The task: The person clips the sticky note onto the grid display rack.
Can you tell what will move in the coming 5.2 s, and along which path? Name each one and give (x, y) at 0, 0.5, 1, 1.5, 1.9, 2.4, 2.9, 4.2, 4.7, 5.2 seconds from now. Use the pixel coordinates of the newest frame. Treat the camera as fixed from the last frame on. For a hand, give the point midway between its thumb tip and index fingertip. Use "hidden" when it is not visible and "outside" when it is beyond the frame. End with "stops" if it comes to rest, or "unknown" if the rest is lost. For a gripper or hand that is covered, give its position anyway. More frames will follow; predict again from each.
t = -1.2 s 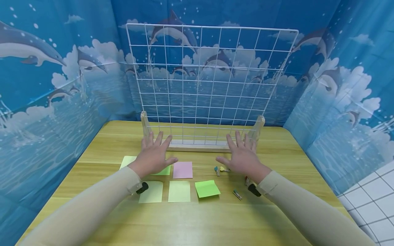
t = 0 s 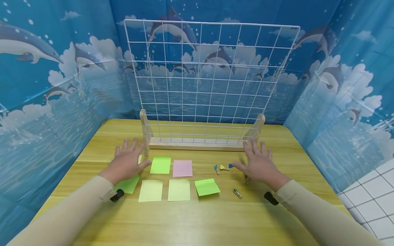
left hand: (155, 151) (145, 151) (140, 153) (137, 155) (135, 157) (133, 159) (133, 158) (134, 162) (134, 159) (133, 153)
right hand: (245, 152) (250, 154) (258, 159) (265, 165) (265, 168) (262, 170) (260, 172) (261, 175) (261, 175) (262, 171)

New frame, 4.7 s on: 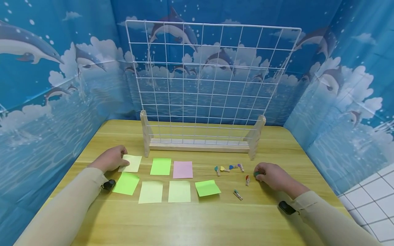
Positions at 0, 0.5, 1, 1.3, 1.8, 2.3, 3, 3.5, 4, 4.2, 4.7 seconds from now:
pale yellow sticky note: (130, 163) (129, 162) (128, 155) (132, 149) (143, 140) (153, 131) (165, 117) (170, 109) (172, 105) stops
small clothespin with green heart: (257, 175) (259, 170) (258, 166) (255, 165) (251, 159) (247, 154) (238, 147) (230, 142) (221, 137) (219, 136) (214, 132)
left hand: (134, 159) (133, 154) (130, 147) (132, 143) (141, 134) (150, 125) (162, 110) (168, 102) (170, 95) stops
right hand: (262, 176) (263, 172) (262, 167) (259, 164) (257, 156) (253, 152) (246, 145) (238, 140) (228, 135) (226, 134) (221, 131)

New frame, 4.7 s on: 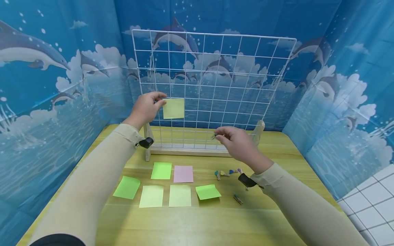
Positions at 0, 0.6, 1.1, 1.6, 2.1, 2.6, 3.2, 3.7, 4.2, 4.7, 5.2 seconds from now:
small clothespin with green heart: (214, 136) (197, 117) (184, 101) (177, 98) stops
right hand: (221, 135) (205, 116) (190, 99) (184, 94) (184, 94) (183, 95) stops

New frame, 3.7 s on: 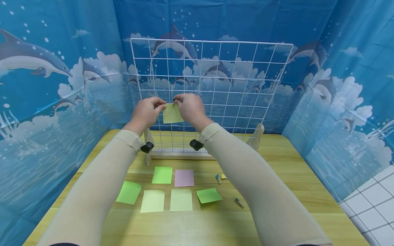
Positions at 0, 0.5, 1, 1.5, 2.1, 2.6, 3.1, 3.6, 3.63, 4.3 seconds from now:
left hand: (172, 105) (172, 105) (172, 105) (173, 106) (173, 106) (174, 106) (173, 106) (174, 108) (174, 108) (168, 114)
right hand: (179, 99) (179, 99) (180, 100) (180, 100) (183, 102) (192, 110) (206, 117) (216, 121) (216, 122) (226, 129)

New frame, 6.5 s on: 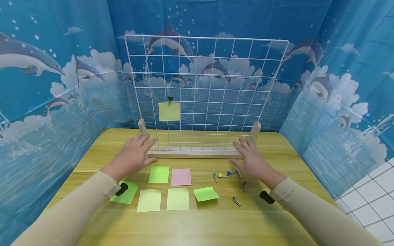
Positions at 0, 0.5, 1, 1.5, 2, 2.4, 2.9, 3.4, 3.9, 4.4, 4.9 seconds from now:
left hand: (163, 150) (162, 155) (160, 159) (159, 161) (154, 165) (152, 169) (148, 173) (143, 177) (138, 184) (136, 188) unknown
right hand: (238, 151) (240, 155) (242, 158) (243, 162) (245, 166) (247, 171) (250, 176) (251, 179) (249, 181) (249, 184) (250, 186)

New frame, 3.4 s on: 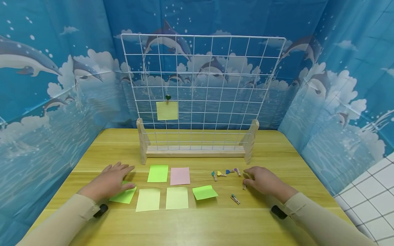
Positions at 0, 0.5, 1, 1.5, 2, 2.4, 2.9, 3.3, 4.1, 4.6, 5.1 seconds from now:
bright green sticky note: (123, 193) (123, 193) (123, 193) (123, 193) (124, 192) (124, 193) (123, 192) (123, 191) (131, 179) (154, 156) (174, 136)
left hand: (142, 177) (137, 183) (135, 188) unknown

